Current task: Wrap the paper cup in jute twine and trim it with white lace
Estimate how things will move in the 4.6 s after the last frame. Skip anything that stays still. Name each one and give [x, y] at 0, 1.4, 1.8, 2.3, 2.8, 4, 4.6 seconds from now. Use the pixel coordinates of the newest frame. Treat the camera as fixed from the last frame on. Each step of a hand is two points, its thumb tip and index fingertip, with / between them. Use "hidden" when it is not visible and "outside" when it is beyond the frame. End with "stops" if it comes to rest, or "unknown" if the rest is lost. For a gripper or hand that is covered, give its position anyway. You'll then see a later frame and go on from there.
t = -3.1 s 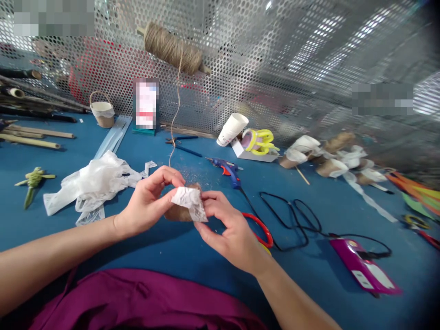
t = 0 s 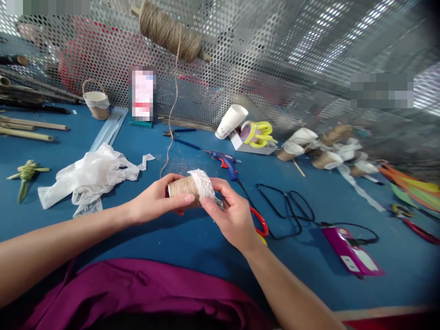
left hand: [197, 196]/[189, 185] [192, 209]/[188, 178] [196, 201]/[186, 184] [196, 192]/[190, 191] [196, 192]/[190, 187] [195, 218]/[192, 171] [191, 209]/[189, 170]
right hand: [203, 197]/[202, 188] [216, 182]/[208, 185] [209, 188]/[207, 185] [209, 189]/[207, 185] [209, 190]/[208, 186] [207, 195]/[205, 196] [203, 203]/[211, 185]

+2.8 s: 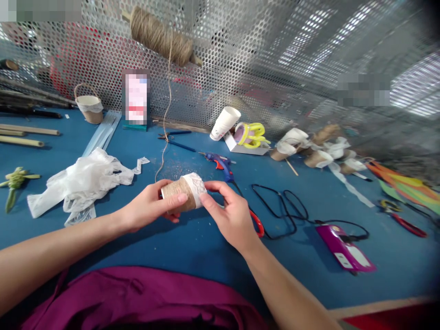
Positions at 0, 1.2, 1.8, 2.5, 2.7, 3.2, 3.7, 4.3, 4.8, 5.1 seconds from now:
twine-wrapped paper cup: [181, 194] [182, 197] [178, 193] [179, 195] [178, 188] [179, 186] [179, 186] [176, 183] [176, 182] [178, 187]
white lace strip: [196, 189] [195, 189] [192, 188] [195, 194] [194, 197] [195, 196] [195, 198] [192, 187] [192, 189] [190, 203]
left hand: [190, 195]/[185, 190] [189, 222]/[186, 174] [186, 212]/[184, 173] [183, 211]/[183, 174] [184, 196]/[180, 174] [184, 200]/[180, 168] [185, 199]/[179, 168] [183, 184]/[179, 175] [182, 184]/[180, 174] [182, 192]/[181, 176]
right hand: [203, 193]/[202, 188] [201, 198]/[199, 199] [197, 206]/[204, 188] [196, 207]/[194, 207] [200, 213]/[202, 214] [197, 198]/[202, 203] [199, 197]/[204, 200] [194, 197]/[196, 199] [200, 194]/[204, 192] [223, 167]/[226, 164]

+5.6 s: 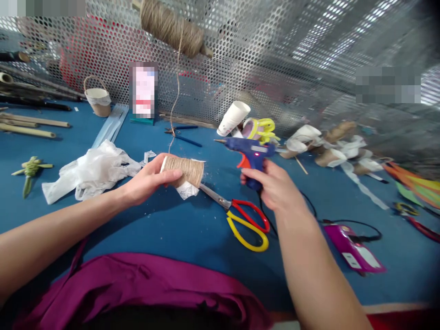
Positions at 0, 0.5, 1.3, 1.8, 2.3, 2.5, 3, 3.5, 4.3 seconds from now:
blue hot glue gun: [250, 152] [253, 203] [250, 202] [251, 201] [252, 200] [252, 200] [256, 196] [258, 197] [251, 198]
left hand: [183, 170]/[179, 165] [175, 162]/[173, 163] [176, 162]/[173, 163] [176, 164]/[174, 164] [176, 164]/[174, 164] [177, 165]/[175, 165] [178, 170]/[177, 166] [178, 168]/[176, 165] [178, 164]/[177, 168]
right hand: [238, 167]/[239, 165] [232, 211]/[233, 214] [232, 210]/[238, 220] [231, 209]/[240, 222] [234, 210]/[238, 220] [235, 210]/[238, 220] [236, 204]/[249, 226] [236, 205]/[240, 221] [233, 208]/[238, 223]

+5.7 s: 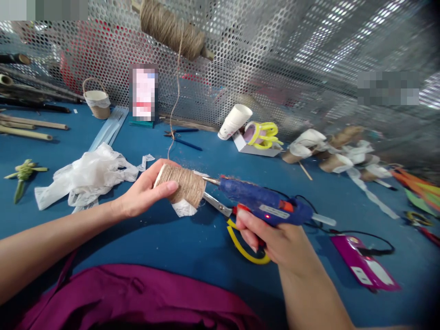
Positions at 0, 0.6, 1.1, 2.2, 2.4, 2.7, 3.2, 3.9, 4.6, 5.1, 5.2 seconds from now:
blue hot glue gun: [262, 202] [266, 203] [264, 207] [265, 203] [265, 203] [265, 205] [262, 207] [259, 207] [256, 216] [267, 205] [265, 204]
right hand: [239, 209]/[240, 224] [241, 211]/[243, 226] [241, 213]/[244, 230] [240, 211]/[244, 231] [240, 209]/[247, 234] [241, 211]/[247, 235] [237, 215]/[243, 235] [236, 215]/[237, 227] [233, 224]/[242, 241] [241, 211]/[241, 225] [241, 210]/[241, 226]

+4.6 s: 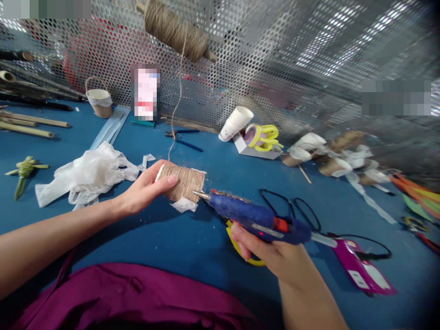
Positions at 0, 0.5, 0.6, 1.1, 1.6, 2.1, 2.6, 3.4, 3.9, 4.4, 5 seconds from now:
twine-wrapped paper cup: [183, 182] [183, 189] [184, 190] [184, 191] [184, 191] [184, 191] [184, 191] [184, 188] [184, 189] [184, 190] [184, 187]
white lace strip: [184, 204] [183, 216] [183, 217] [182, 217] [182, 217] [183, 217] [183, 217] [184, 213] stops
blue hot glue gun: [255, 217] [266, 206] [265, 206] [262, 206] [260, 208] [258, 209] [258, 210] [259, 213] [265, 210] [261, 208] [267, 207]
left hand: [176, 176]/[177, 175] [180, 188]/[180, 173] [181, 190]/[181, 173] [182, 193]/[182, 172] [183, 195]/[183, 174] [182, 195]/[183, 173] [182, 197]/[183, 174] [182, 197]/[182, 171] [182, 196]/[182, 171] [183, 197]/[184, 172] [182, 190]/[181, 170]
right hand: [232, 225]/[241, 242] [241, 212]/[241, 227] [240, 211]/[240, 228] [238, 214]/[240, 229] [235, 217]/[238, 232] [235, 217]/[238, 232] [235, 218]/[244, 241] [235, 220]/[247, 243] [241, 216]/[245, 234] [238, 218]/[242, 237] [241, 216]/[242, 232]

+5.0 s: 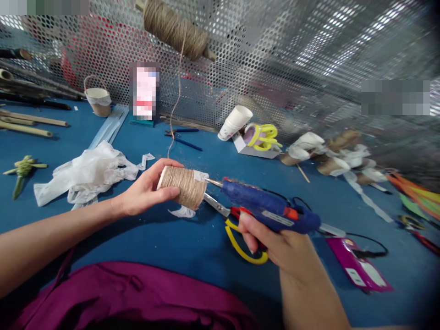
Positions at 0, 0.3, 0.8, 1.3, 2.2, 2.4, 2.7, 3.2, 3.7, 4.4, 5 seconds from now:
white lace strip: [184, 212] [184, 210] [186, 203] [187, 197] [186, 196] [186, 196] [186, 196] [186, 195] [187, 196] [187, 198] [187, 201]
blue hot glue gun: [265, 206] [259, 211] [253, 215] [255, 216] [255, 216] [255, 216] [254, 216] [254, 216] [256, 215] [253, 215] [252, 215]
left hand: [181, 189]/[181, 170] [180, 184]/[180, 171] [180, 176]/[177, 175] [178, 170]/[172, 174] [179, 169]/[172, 173] [178, 168]/[172, 173] [177, 169]/[171, 173] [177, 168]/[171, 173] [178, 169]/[171, 173] [179, 169]/[172, 175] [180, 171]/[172, 178]
right hand: [240, 215]/[241, 231] [235, 218]/[243, 239] [231, 224]/[239, 236] [233, 224]/[242, 239] [232, 222]/[234, 223] [233, 222]/[234, 223] [232, 221]/[234, 223] [232, 221]/[236, 227] [233, 221]/[240, 230] [232, 224]/[234, 234] [233, 225]/[232, 235]

